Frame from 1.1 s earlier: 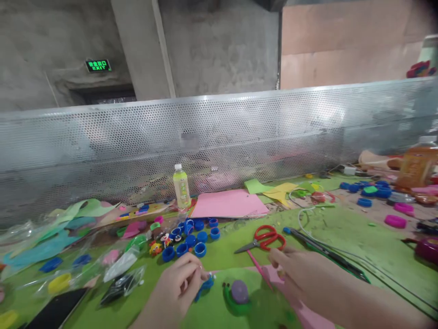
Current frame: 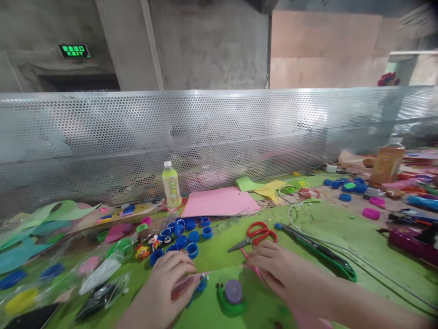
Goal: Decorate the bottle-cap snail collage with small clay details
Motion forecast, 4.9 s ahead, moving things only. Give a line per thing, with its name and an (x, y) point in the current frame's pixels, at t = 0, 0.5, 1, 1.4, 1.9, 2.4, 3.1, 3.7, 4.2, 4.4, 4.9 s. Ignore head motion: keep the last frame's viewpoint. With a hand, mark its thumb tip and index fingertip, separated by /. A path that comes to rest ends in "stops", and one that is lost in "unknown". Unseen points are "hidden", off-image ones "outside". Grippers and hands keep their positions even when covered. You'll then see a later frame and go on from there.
pink clay sculpting tool: (252, 263) (259, 266) (252, 250) (256, 252) (279, 306) (274, 310) (270, 318) (258, 300) (248, 278) (249, 278) (245, 281)
blue clay snail body: (201, 286) (199, 278) (196, 267) (209, 285) (213, 295) (216, 299) (219, 299) (219, 300) (220, 296) (217, 295) (216, 299)
left hand: (198, 280)/(199, 279) (195, 279)/(197, 288) (194, 267)/(196, 271) (212, 276)/(212, 287) (222, 290)/(218, 305) (222, 297)/(223, 307) (222, 298)/(229, 306) (222, 296)/(223, 315) (223, 303)/(224, 305) (223, 307)/(220, 298) (224, 307)/(221, 309)
right hand: (259, 270)/(245, 273) (259, 269)/(247, 258) (258, 260)/(248, 256) (267, 263)/(248, 255) (276, 318)/(249, 304) (267, 313)/(246, 326) (269, 319)/outside (251, 289)/outside (245, 268)/(248, 284) (244, 269)/(245, 287) (242, 273)/(243, 285)

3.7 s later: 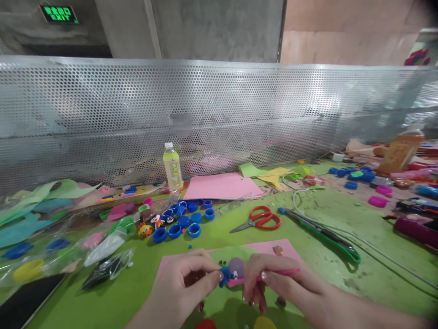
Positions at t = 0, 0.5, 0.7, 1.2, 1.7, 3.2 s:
pink clay sculpting tool: (264, 277) (253, 256) (253, 256) (250, 259) (251, 261) (262, 258)
left hand: (225, 272)/(225, 289) (226, 278)/(226, 280) (224, 282)/(221, 274) (226, 281)/(222, 283) (227, 283)/(215, 288) (226, 284)/(224, 285)
right hand: (258, 266)/(250, 303) (250, 246)/(252, 261) (250, 248)/(249, 264) (247, 251)/(246, 262) (248, 259)/(245, 266) (259, 260)/(254, 269)

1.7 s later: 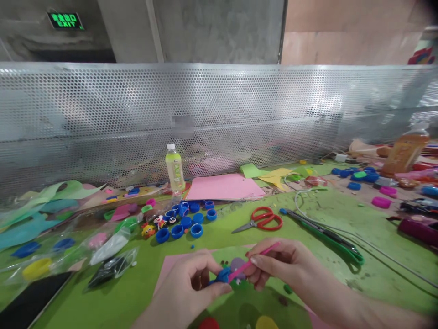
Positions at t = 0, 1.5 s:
pink clay sculpting tool: (253, 260) (264, 257)
left hand: (229, 282)/(218, 287) (228, 283)/(227, 284)
right hand: (250, 258)/(247, 265) (261, 259)/(256, 268)

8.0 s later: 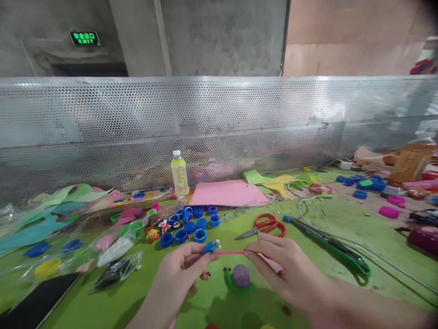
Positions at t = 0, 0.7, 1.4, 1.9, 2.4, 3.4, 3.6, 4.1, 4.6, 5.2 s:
pink clay sculpting tool: (244, 254) (245, 257) (243, 262) (243, 259) (243, 259) hidden hidden (243, 266) stops
blue clay snail body: (209, 249) (214, 256) (215, 258) (213, 258) (215, 257) (223, 263) (218, 272) (206, 264) (206, 262) (215, 263)
left hand: (215, 251)/(212, 255) (220, 261)/(220, 265) (222, 266)/(224, 270) (220, 264)/(222, 267) (219, 264)/(222, 268) (224, 278)/(224, 251) (223, 277)/(228, 257) (215, 264)/(223, 263) (213, 260)/(221, 263) (213, 259)/(220, 262)
right hand: (251, 252)/(242, 259) (248, 256)/(257, 276) (245, 263)/(254, 287) (244, 257)/(248, 281) (248, 262)/(259, 284) unknown

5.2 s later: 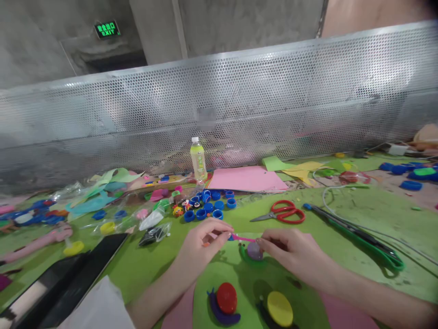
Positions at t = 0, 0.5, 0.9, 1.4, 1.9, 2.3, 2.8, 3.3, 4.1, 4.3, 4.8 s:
pink clay sculpting tool: (255, 241) (255, 241) (255, 242) (256, 241) (255, 237) (255, 235) (252, 237) (257, 243) (255, 252) (256, 252) (259, 243)
blue clay snail body: (229, 237) (229, 235) (229, 234) (228, 232) (217, 243) stops
left hand: (228, 233)/(234, 236) (227, 232)/(232, 234) (226, 232)/(233, 234) (224, 230)/(229, 230) (225, 219)/(226, 219) (223, 218)/(226, 221) (224, 223)/(225, 226) (210, 213)/(210, 216) (215, 225)/(216, 232) (215, 224)/(215, 230) (230, 232)/(232, 233)
right hand: (259, 240)/(270, 260) (260, 242)/(271, 261) (260, 241)/(270, 260) (260, 242)/(268, 261) (260, 236)/(270, 254) (261, 238)/(255, 243) (263, 242)/(255, 243) (263, 245)/(257, 250) (262, 254)/(254, 257) (262, 251)/(255, 256) (265, 251)/(256, 249)

